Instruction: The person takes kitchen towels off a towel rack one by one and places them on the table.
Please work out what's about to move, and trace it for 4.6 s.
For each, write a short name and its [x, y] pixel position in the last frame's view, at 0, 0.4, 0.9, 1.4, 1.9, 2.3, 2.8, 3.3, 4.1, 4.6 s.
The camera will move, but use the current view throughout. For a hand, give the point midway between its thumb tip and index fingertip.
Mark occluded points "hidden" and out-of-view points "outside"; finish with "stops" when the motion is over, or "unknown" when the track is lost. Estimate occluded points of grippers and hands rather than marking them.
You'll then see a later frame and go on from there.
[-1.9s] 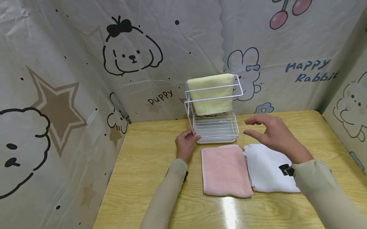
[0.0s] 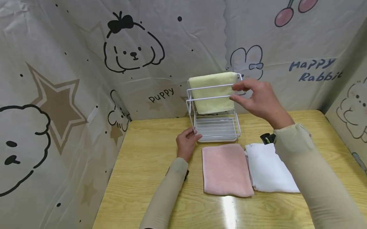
pale yellow towel: [213, 93] [213, 93] [213, 93] [213, 93] [213, 93] [213, 93] [210, 95] [211, 94] [209, 89] [208, 79]
right hand: [231, 94] [228, 89] [221, 85] [212, 81] [209, 81] [207, 79] [209, 80] [208, 80] [207, 74] [207, 63]

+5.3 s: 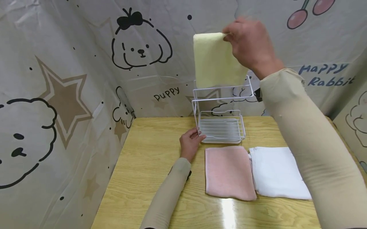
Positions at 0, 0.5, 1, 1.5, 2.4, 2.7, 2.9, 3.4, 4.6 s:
pale yellow towel: [220, 60] [229, 55] [252, 49] [277, 54] [312, 91] [321, 101] [327, 107] [328, 121] [324, 132]
right hand: [223, 39] [238, 26] [264, 16] [301, 16] unknown

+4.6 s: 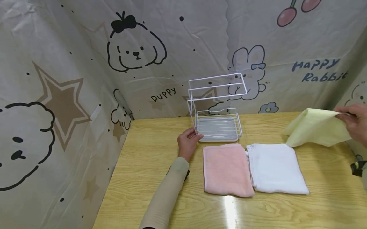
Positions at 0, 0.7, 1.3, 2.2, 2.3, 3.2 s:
pale yellow towel: [318, 128] [322, 127] [323, 134] [323, 146] [323, 148] hidden
right hand: [332, 111] [338, 111] [336, 118] [341, 137] [341, 140] unknown

